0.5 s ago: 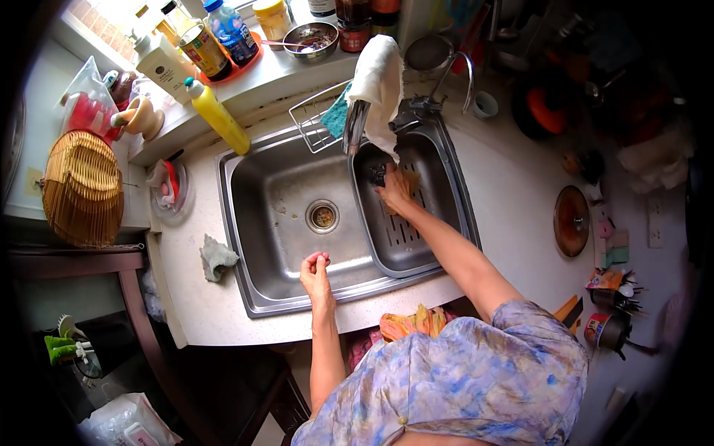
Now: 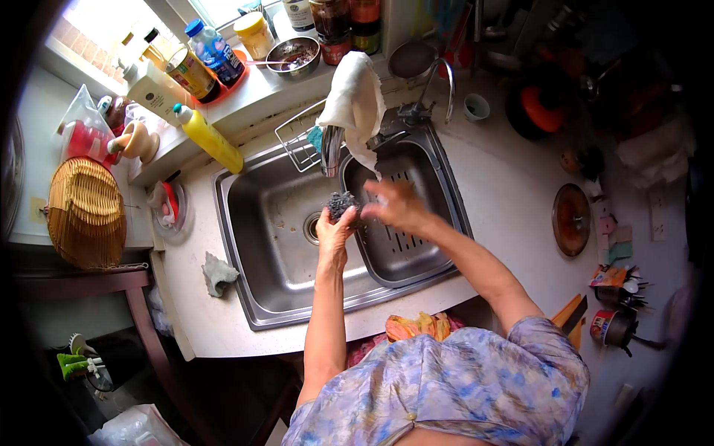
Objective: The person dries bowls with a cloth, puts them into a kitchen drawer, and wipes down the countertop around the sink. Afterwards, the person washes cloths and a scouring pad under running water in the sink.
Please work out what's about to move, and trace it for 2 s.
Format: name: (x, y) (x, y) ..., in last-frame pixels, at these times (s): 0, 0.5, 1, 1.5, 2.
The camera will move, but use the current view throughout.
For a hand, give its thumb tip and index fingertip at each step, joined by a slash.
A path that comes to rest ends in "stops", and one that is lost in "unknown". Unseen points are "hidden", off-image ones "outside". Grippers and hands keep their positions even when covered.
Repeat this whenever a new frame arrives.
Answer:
steel wool scouring pad: (341, 205) (329, 209) (326, 215) hidden hidden
left hand: (352, 209)/(344, 202) (339, 214)/(333, 201) (335, 224)/(329, 201) (312, 248)/(312, 243) (313, 252)/(304, 248)
right hand: (373, 200)/(374, 181) (406, 145)/(411, 149) (342, 208)/(346, 202) (368, 213)/(371, 217) (374, 227)/(377, 234)

